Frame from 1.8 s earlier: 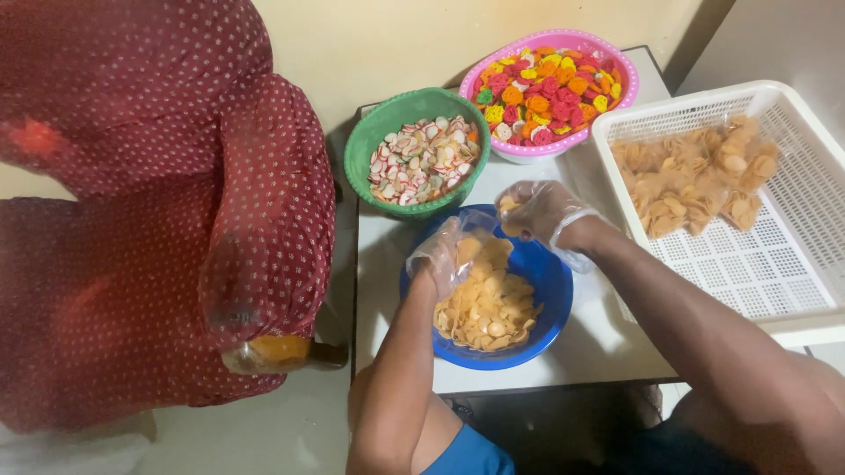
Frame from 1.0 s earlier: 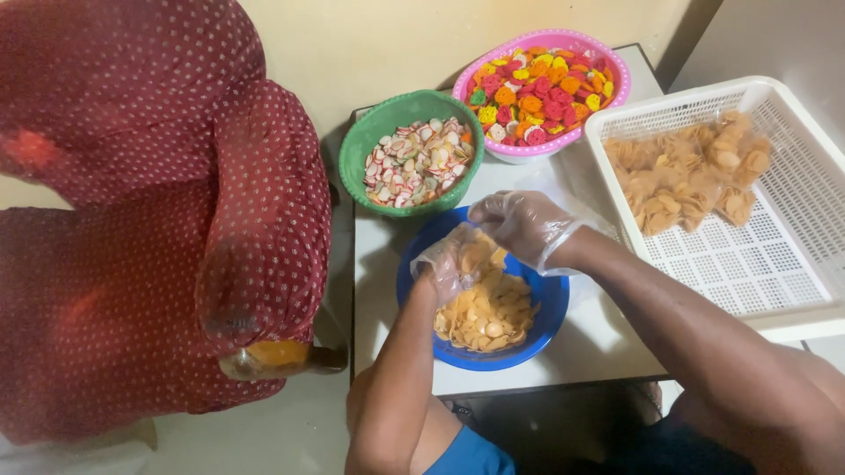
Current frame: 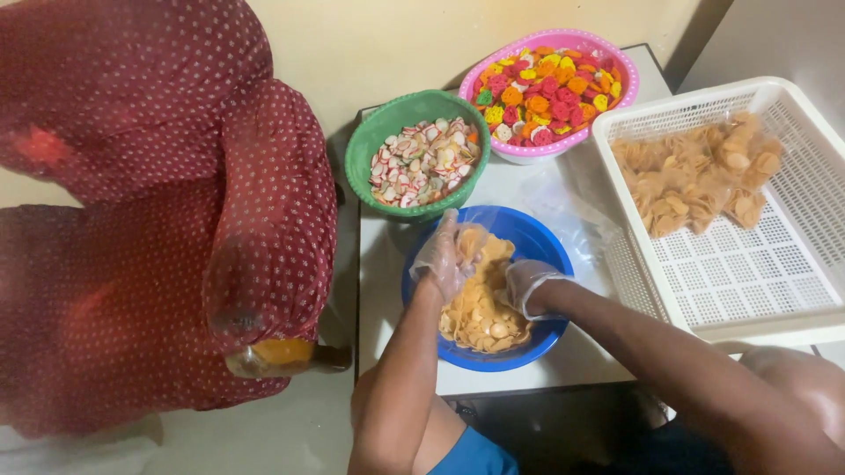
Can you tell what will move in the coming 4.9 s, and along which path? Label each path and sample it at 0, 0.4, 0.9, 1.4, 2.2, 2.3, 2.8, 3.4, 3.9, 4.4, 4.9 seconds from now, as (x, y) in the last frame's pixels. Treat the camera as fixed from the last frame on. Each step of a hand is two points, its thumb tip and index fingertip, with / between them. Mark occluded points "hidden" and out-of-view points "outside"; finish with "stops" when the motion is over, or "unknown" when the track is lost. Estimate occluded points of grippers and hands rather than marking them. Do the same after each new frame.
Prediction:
small clear plastic bag of tan chips: (471, 240) (470, 238) (469, 243) (469, 242) (465, 246) (465, 247) (478, 256) (479, 255) (480, 257) (486, 252) (468, 244)
handful of tan chips: hidden hidden hidden (494, 296) (502, 260) (504, 239) (487, 212) hidden hidden hidden hidden
left hand: (450, 206)/(467, 224) (449, 203)/(461, 220) (447, 201)/(468, 225) (449, 209)/(456, 211) (448, 208)/(469, 225) (447, 214)/(464, 231) (474, 225)/(484, 235) (475, 227)/(487, 239) (474, 232)/(476, 245) (474, 241)/(486, 242) (466, 232)/(465, 226)
right hand: (502, 292)/(505, 292) (483, 312)/(489, 303) (491, 308)/(495, 301) (491, 309)/(499, 312) (506, 283)/(495, 273) (500, 262)/(494, 247) (492, 226)/(484, 211) (489, 230)/(479, 221) (496, 236)/(489, 224) (492, 213)/(488, 209) (502, 259)/(511, 255)

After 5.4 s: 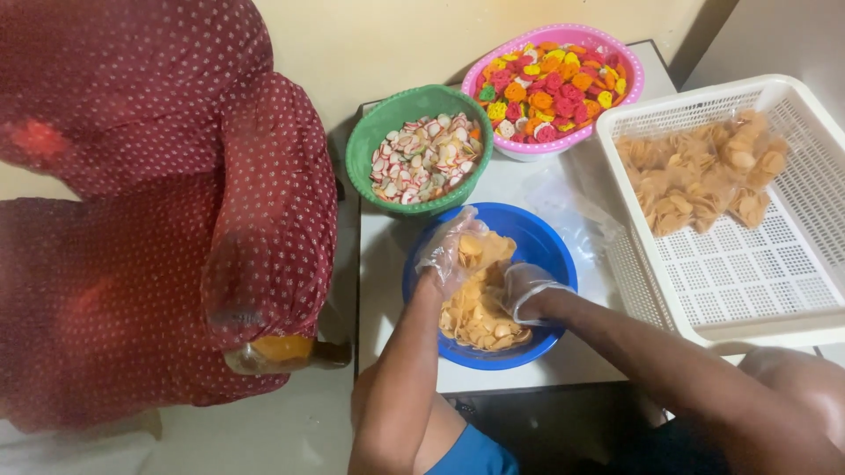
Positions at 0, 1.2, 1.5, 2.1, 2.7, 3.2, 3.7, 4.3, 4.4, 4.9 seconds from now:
left hand: (474, 247)/(476, 226) (438, 204)/(456, 213) (440, 204)/(456, 217) (466, 214)/(472, 228) (451, 206)/(480, 231) (450, 203)/(478, 227) (450, 208)/(461, 212) (451, 208)/(460, 213) (452, 206)/(463, 214) (450, 205)/(472, 224)
right hand: (481, 300)/(498, 281) (506, 288)/(494, 283) (501, 251)/(493, 232) (486, 229)/(480, 218) (511, 249)/(510, 241) (499, 307)/(509, 296) (483, 313)/(491, 311) (486, 315)/(491, 311) (487, 318)/(491, 313) (494, 319)/(494, 313)

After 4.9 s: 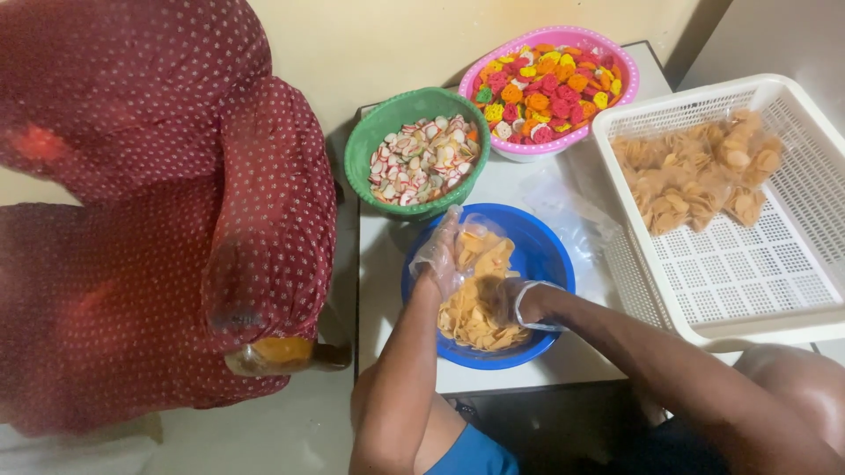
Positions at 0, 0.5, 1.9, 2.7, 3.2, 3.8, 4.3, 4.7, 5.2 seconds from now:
handful of tan chips: (491, 297) (495, 300) (494, 223) hidden hidden hidden hidden hidden hidden
left hand: (449, 206)/(472, 225) (455, 209)/(461, 216) (468, 218)/(481, 224) (485, 245)/(490, 236) (490, 223)/(495, 226) (489, 227)/(488, 236) (458, 197)/(471, 217) (458, 202)/(463, 218) (457, 204)/(460, 213)
right hand: (494, 319)/(493, 313) (500, 317)/(498, 313) (495, 229)/(487, 217) (494, 224)/(492, 221) (493, 229)/(493, 225) (506, 195)/(500, 173) (496, 280)/(505, 271) (485, 303)/(504, 289) (480, 315)/(506, 306)

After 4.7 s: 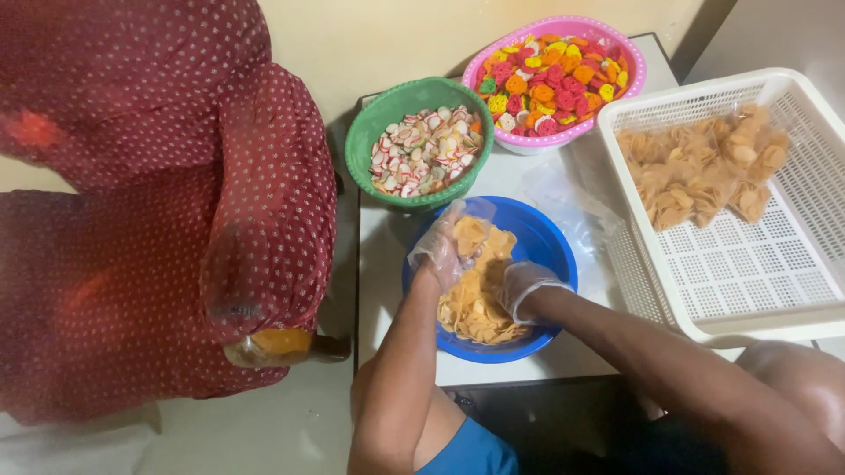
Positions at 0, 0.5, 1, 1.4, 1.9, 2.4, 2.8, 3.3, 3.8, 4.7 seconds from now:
small clear plastic bag of tan chips: (471, 232) (473, 234) (468, 236) (468, 236) (486, 244) (500, 254) (492, 247) (490, 233) (509, 236) (698, 215)
handful of tan chips: hidden hidden (491, 287) (498, 260) (510, 208) hidden hidden hidden hidden hidden
left hand: (459, 196)/(464, 213) (458, 198)/(461, 208) (458, 198)/(462, 209) (455, 198)/(458, 206) (467, 219)/(475, 218) (485, 266)/(478, 250) (475, 213)/(485, 226) (468, 205)/(481, 215) (476, 221)/(489, 222) (558, 221)/(550, 205)
right hand: (485, 299)/(504, 285) (480, 311)/(506, 303) (488, 302)/(491, 298) (508, 273)/(495, 270) (522, 221)/(510, 200) (495, 235)/(481, 227) (490, 237)/(492, 221) (496, 227)/(486, 211) (501, 242)/(498, 230) (606, 189)/(603, 189)

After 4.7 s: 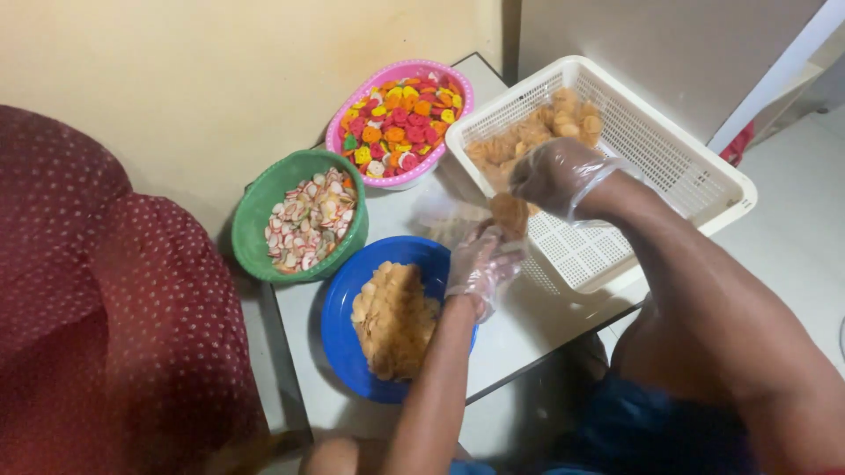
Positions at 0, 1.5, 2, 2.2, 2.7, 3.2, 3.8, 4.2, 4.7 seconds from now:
small clear plastic bag of tan chips: (508, 215) (513, 204) (506, 203) (511, 200) (661, 179) stops
empty clear plastic bag: hidden hidden hidden hidden hidden hidden hidden (509, 237) (467, 253)
left hand: (496, 232)/(489, 219) (525, 215)/(504, 218) (524, 226)/(510, 225) (537, 233)/(524, 230) (513, 234)/(512, 229) (430, 249)/(429, 248) (419, 259)/(420, 253) (425, 265)/(418, 253) (445, 255)/(443, 241)
right hand: (517, 198)/(518, 198) (516, 222)/(530, 197) (523, 216)/(526, 205) (529, 213)/(531, 204) (555, 211)/(561, 210) (492, 229)/(499, 234) (504, 251)/(514, 255) (514, 229)/(517, 232) (457, 237)/(471, 229)

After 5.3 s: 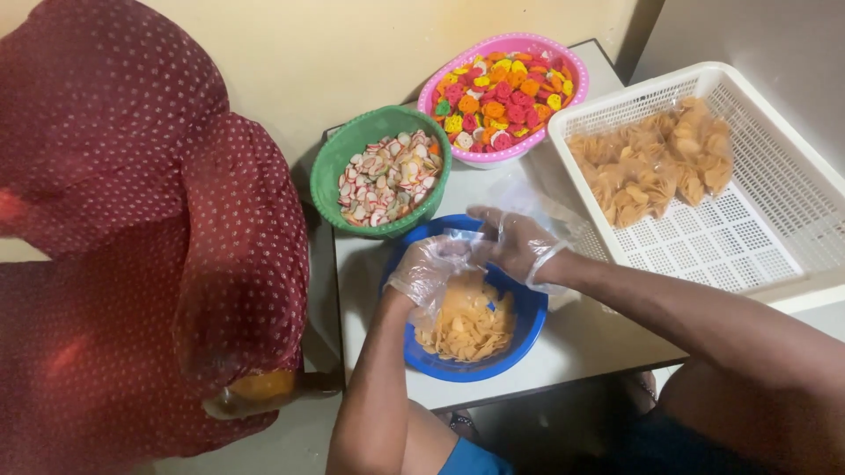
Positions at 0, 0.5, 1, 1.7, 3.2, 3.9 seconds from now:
left hand: (474, 261)/(474, 247) (458, 244)/(443, 242) (482, 243)/(477, 237) (487, 243)/(486, 239) (475, 252)/(463, 259) (455, 232)/(460, 229)
right hand: (481, 250)/(474, 221) (479, 241)/(489, 245) (472, 262)/(492, 252) (466, 263)/(489, 256) (492, 235)/(486, 231) (487, 231)/(477, 233)

